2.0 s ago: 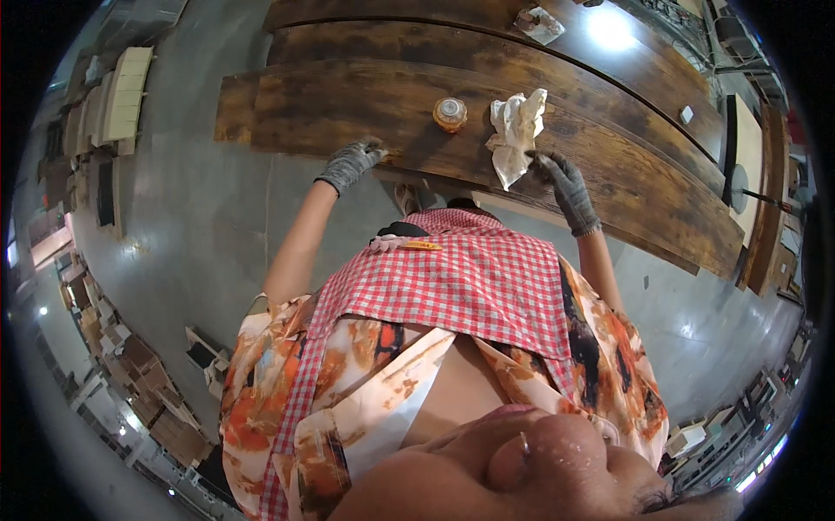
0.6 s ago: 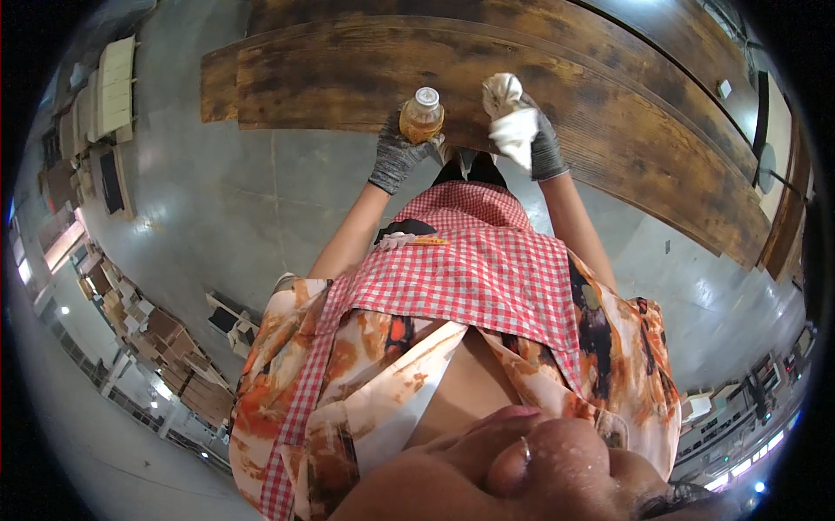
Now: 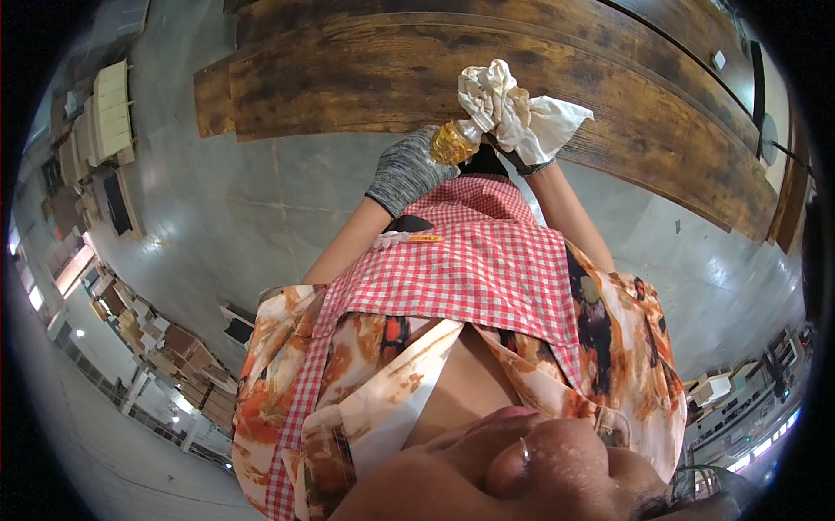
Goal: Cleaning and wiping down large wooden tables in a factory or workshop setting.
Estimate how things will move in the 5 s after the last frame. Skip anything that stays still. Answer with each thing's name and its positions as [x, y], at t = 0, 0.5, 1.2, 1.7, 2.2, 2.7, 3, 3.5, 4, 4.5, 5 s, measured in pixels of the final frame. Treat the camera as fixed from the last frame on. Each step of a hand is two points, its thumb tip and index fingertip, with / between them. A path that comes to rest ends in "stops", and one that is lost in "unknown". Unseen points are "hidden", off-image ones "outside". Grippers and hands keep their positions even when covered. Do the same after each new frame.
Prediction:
small plastic bottle of amber liquid: [455, 141] [461, 143] [472, 134] outside outside outside stops
stained white rag: [514, 113] [509, 117] [509, 109] [596, 115] [617, 168] [533, 104] [386, 100] [588, 106] [472, 81] [399, 84] [424, 73]
left hand: [461, 172]/[440, 138] [453, 176]/[427, 143] [458, 157]/[440, 126] outside outside [294, 105]/[279, 97] [319, 94]/[305, 82] [326, 96]/[313, 83] [345, 88]/[330, 77] [394, 79]/[356, 68] [408, 74]/[381, 60]
right hand: [515, 99]/[487, 82] [508, 100]/[484, 82] [507, 91]/[487, 71] [598, 89]/[587, 68] [636, 157]/[631, 137] [525, 90]/[544, 60] [376, 108]/[367, 69] [594, 88]/[609, 66] [465, 69]/[463, 31] [403, 87]/[382, 55] [484, 27]/[488, 9]

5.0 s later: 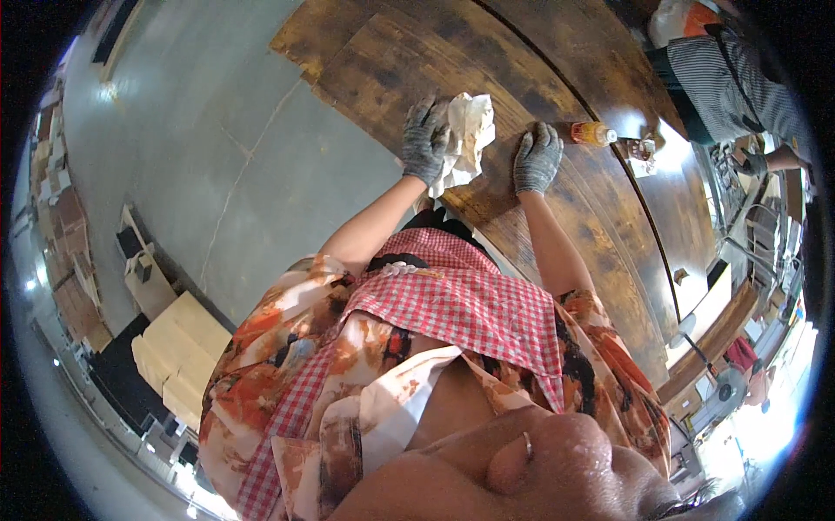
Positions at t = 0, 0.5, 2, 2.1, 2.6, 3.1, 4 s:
stained white rag: [463, 137] [469, 115] [376, 50] [359, 56] [321, 93] [312, 149] [346, 87]
left hand: [452, 128]/[443, 103] [486, 136]/[482, 99] [396, 53]/[373, 31] [381, 61]/[355, 42] [324, 84]/[309, 81] [304, 131]/[306, 134] [365, 108]/[360, 78]

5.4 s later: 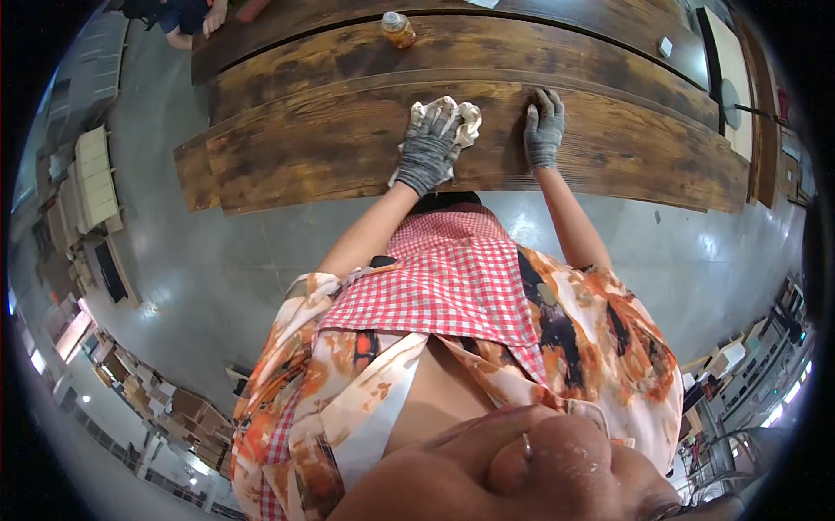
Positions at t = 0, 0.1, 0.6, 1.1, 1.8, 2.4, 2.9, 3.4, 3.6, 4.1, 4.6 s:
stained white rag: [446, 126] [395, 111] [289, 140] [462, 132] [647, 176] [584, 150] [531, 159] [625, 135] [565, 101] [580, 112] [517, 129]
left hand: [447, 143]/[446, 108] [407, 131]/[400, 92] [306, 145]/[270, 135] [432, 107]/[433, 85] [349, 119]/[336, 98] [335, 127]/[322, 107] [341, 118]/[334, 109] [361, 97]/[355, 92] [349, 82]/[345, 75] [296, 91]/[292, 73] [330, 78]/[309, 65]
right hand: [533, 110]/[539, 96] [541, 108]/[550, 96] [503, 113]/[511, 102] [458, 108]/[469, 86] [637, 152]/[657, 153] [542, 150]/[564, 134] [511, 176]/[528, 146] [623, 124]/[642, 116] [555, 94]/[575, 79] [529, 101]/[537, 78] [464, 138]/[474, 106]

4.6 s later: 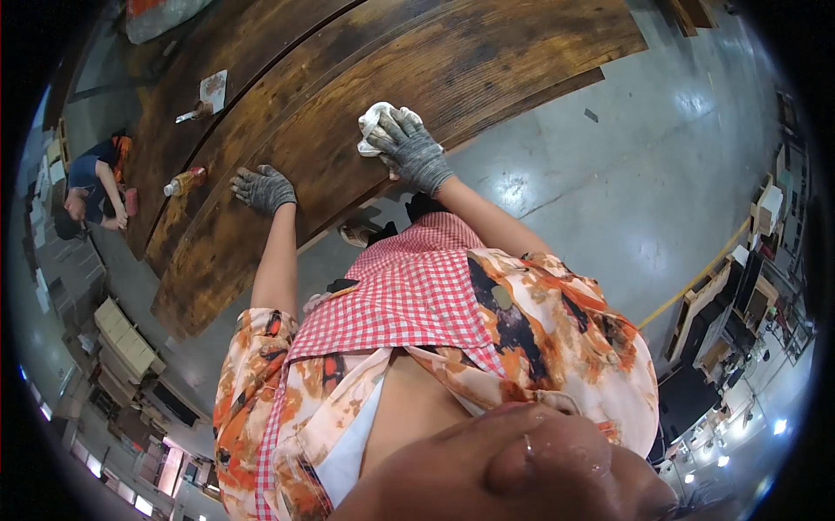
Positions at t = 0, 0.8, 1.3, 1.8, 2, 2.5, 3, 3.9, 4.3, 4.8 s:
stained white rag: [381, 130] [470, 41] [273, 278] stops
small flat metal scraper: outside outside outside outside outside [285, 119] [312, 142] [300, 142] [295, 147] [284, 178]
left hand: [260, 169]/[238, 169] [281, 170]/[271, 149] [298, 184]/[287, 163] [305, 182]/[292, 160] [304, 181]/[289, 159] [339, 155]/[295, 139] [340, 144]/[307, 131] [328, 121]/[293, 122] [322, 130]/[289, 133] [314, 153]/[281, 159]
right hand: [390, 152]/[378, 122] [500, 57]/[510, 28] [341, 70]/[344, 64] outside outside [319, 121]/[303, 95] [329, 135]/[316, 111] [347, 105]/[343, 101] [355, 81]/[350, 75] [246, 53]/[241, 30]

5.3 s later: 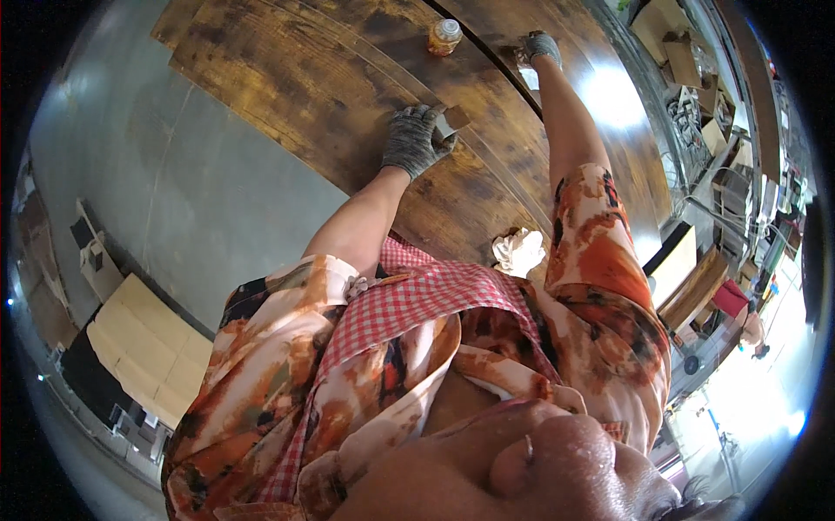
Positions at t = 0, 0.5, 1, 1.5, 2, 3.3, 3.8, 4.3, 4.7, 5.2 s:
small flat metal scraper: [450, 122] [432, 127] [435, 123] [442, 123] [445, 123] [437, 122] [437, 116] [438, 118] [432, 115] [439, 117]
thin putty applicator stick: [521, 46] [525, 53] [524, 61] [539, 71] [542, 69] [453, 120] [453, 115] [458, 119] [451, 117] [459, 116]
left hand: [449, 139]/[440, 105] [438, 140]/[426, 108] [440, 141]/[427, 107] [443, 137]/[428, 106] [442, 138]/[425, 113] [439, 133]/[420, 104] [440, 129]/[423, 99] [441, 130]/[424, 100] [437, 127]/[416, 97] [442, 131]/[424, 98]
right hand: [515, 38]/[526, 40] [520, 42]/[525, 46] [540, 66]/[534, 66] [540, 83]/[543, 76] [553, 76]/[544, 77] [467, 133]/[464, 124] [462, 132]/[465, 121] [468, 128]/[467, 127] [459, 118]/[458, 120] [467, 117]/[469, 117]

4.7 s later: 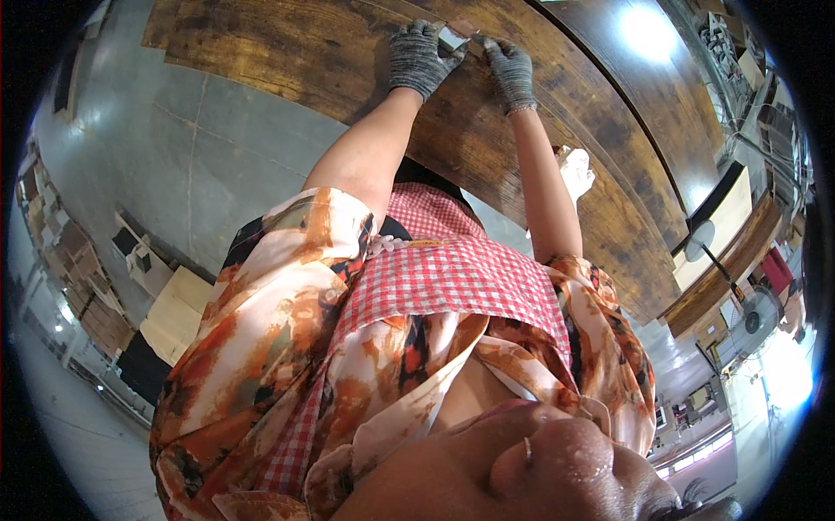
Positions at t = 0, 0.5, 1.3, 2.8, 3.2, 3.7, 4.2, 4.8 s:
small flat metal scraper: [453, 38] [462, 39] [470, 45] [464, 42] [469, 39] [459, 39] stops
thin putty applicator stick: [480, 40] [488, 39] hidden [568, 8] [506, 35] [479, 35] [473, 35] [479, 55]
left hand: [465, 53]/[435, 24] [472, 57]/[445, 24] [476, 64]/[444, 38] [473, 59]/[450, 29] [476, 55]/[450, 29] [466, 55]/[440, 25] stops
right hand: [489, 41]/[490, 43] [497, 38]/[501, 39] outside [583, 21]/[576, 18] [519, 49]/[518, 41] [497, 67]/[484, 40] [490, 64]/[482, 43] [490, 69]/[489, 54]

